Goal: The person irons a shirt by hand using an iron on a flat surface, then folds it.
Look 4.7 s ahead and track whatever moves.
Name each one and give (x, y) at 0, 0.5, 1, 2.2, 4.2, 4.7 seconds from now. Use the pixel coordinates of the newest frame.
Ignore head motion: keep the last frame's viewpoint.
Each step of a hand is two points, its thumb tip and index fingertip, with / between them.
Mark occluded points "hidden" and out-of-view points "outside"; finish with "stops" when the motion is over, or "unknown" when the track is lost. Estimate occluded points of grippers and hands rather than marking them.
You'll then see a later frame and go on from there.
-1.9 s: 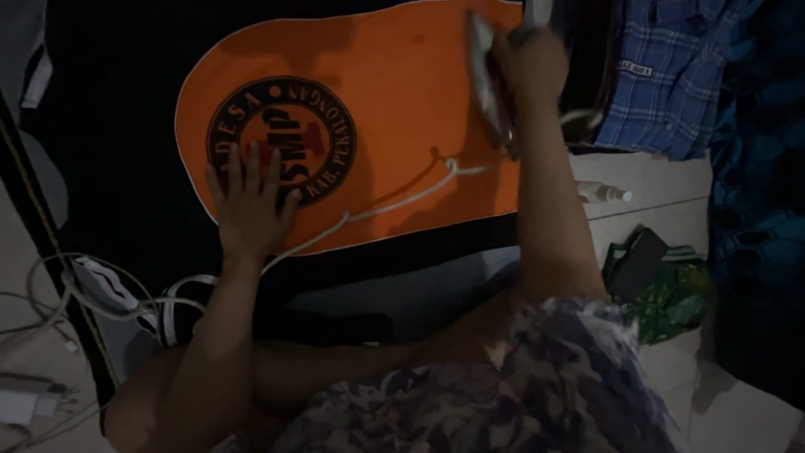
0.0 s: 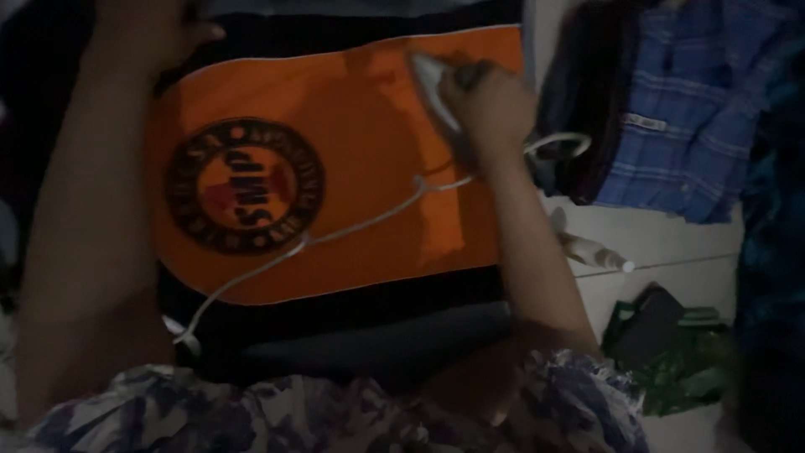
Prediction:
clothes iron: (450, 103) (434, 148) (392, 56) (301, 99) (191, 150) (226, 182)
right hand: (446, 75)/(474, 80) (411, 157)/(442, 146) (357, 18)/(395, 26) (257, 82)/(304, 76) (139, 128)/(173, 109) (185, 177)/(207, 157)

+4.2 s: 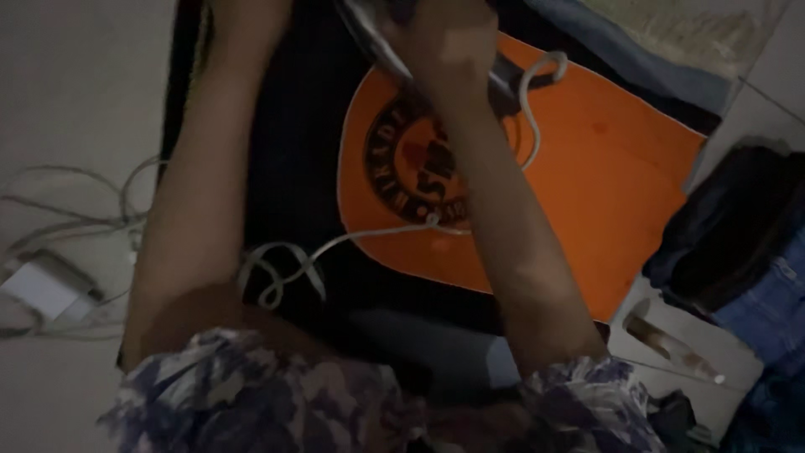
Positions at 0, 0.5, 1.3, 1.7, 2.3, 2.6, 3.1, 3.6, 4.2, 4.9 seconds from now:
clothes iron: (409, 48) (405, 95) (426, 167) (422, 199) (528, 265) (556, 297) (526, 305) (614, 315) (566, 259) (630, 271)
white iron power cord: (377, 232) (377, 232) (362, 230) (385, 228) (419, 296) (440, 304) stops
right hand: (383, 6)/(416, 3) (377, 73)/(401, 64) (404, 149)/(422, 128) (400, 183)/(424, 178) (516, 241)/(530, 238) (550, 276)/(569, 284) (501, 293)/(522, 296) (638, 284)/(644, 303) (568, 233)/(574, 246) (652, 239)/(658, 258)

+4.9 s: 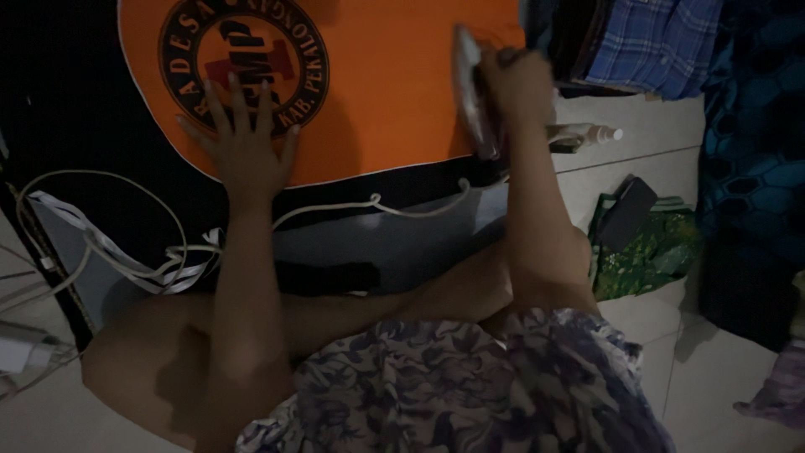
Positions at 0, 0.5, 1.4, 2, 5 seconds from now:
clothes iron: (481, 93) (394, 61) (478, 66) (434, 59) (432, 1)
right hand: (483, 48)/(501, 67) (375, 20)/(409, 31) (476, 19)/(498, 41) (408, 37)/(442, 38) outside

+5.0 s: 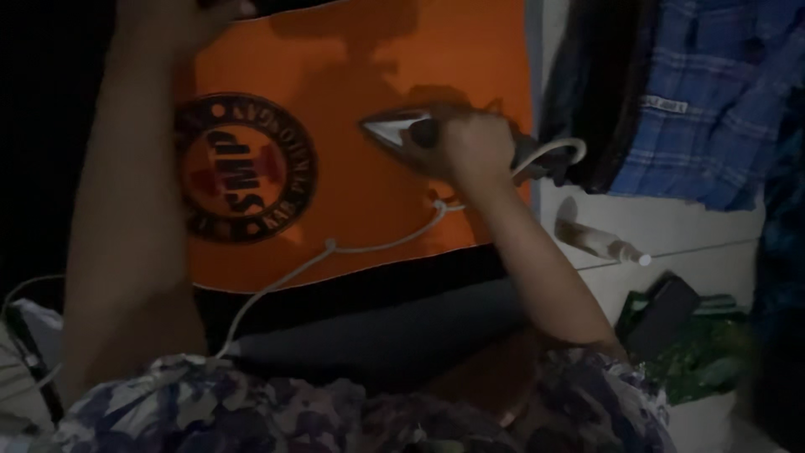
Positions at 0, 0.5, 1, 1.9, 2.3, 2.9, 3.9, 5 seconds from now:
clothes iron: (434, 138) (427, 73) (430, 40) (366, 110) (378, 174) (394, 254) (455, 267) (446, 317)
right hand: (403, 136)/(436, 132) (403, 44)/(440, 41) outside (332, 90)/(373, 81) unknown

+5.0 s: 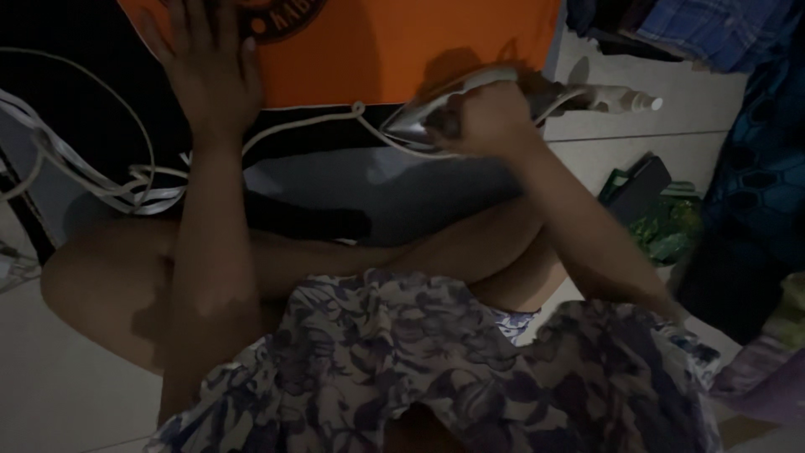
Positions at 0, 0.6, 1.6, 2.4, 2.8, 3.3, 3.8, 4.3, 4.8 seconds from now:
clothes iron: (455, 116) (449, 110) (452, 131) (406, 139) (465, 127) (388, 142) (383, 141) (385, 146) (466, 90)
white iron power cord: (333, 117) (333, 117) (361, 184) (361, 243) (361, 234) (323, 134) stops
left hand: (246, 38)/outside (227, 37)/outside (321, 208)/(330, 202) (347, 263)/(325, 253) (340, 234)/(331, 231) (226, 109)/(169, 90) (217, 100)/(188, 99) (190, 97)/(176, 92) (299, 155)/(286, 130)
right hand: (430, 135)/(456, 121) (422, 118)/(447, 113) (429, 140)/(452, 123) (372, 152)/(399, 147) (442, 126)/(479, 128) (354, 160)/(384, 144) (350, 152)/(382, 146) (352, 159)/(387, 154) (450, 76)/(483, 77)

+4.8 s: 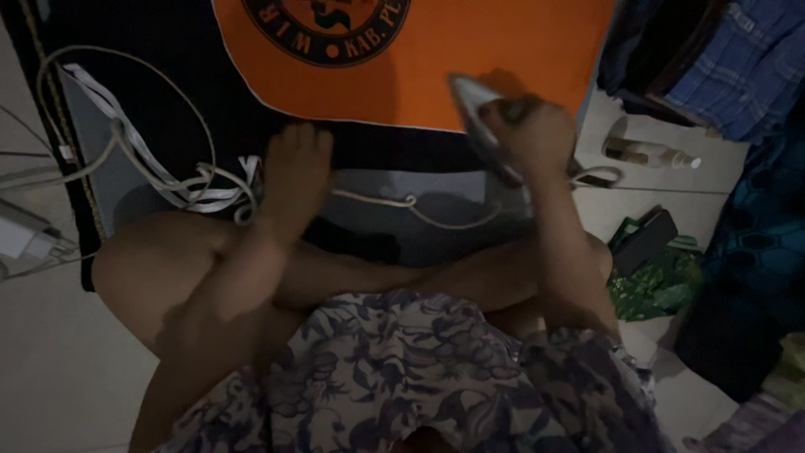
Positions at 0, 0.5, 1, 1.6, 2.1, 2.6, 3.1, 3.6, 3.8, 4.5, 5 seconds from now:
clothes iron: (496, 123) (472, 79) (406, 67) (541, 41) outside outside (465, 88) (448, 105) (454, 115) (347, 74) (277, 50)
left hand: (330, 164)/(322, 139) (330, 153)/(325, 153) outside outside outside outside (334, 106)/(293, 40) (335, 117)/(299, 59) (334, 148)/(268, 71) (128, 109)/(95, 115) (91, 12)/outside
right hand: (483, 108)/(512, 113) (451, 70)/(470, 66) (369, 70)/(394, 58) outside/(568, 5) outside outside (447, 73)/(463, 65) (437, 93)/(453, 84) (440, 106)/(449, 88) (316, 76)/(327, 51) (238, 43)/(274, 36)

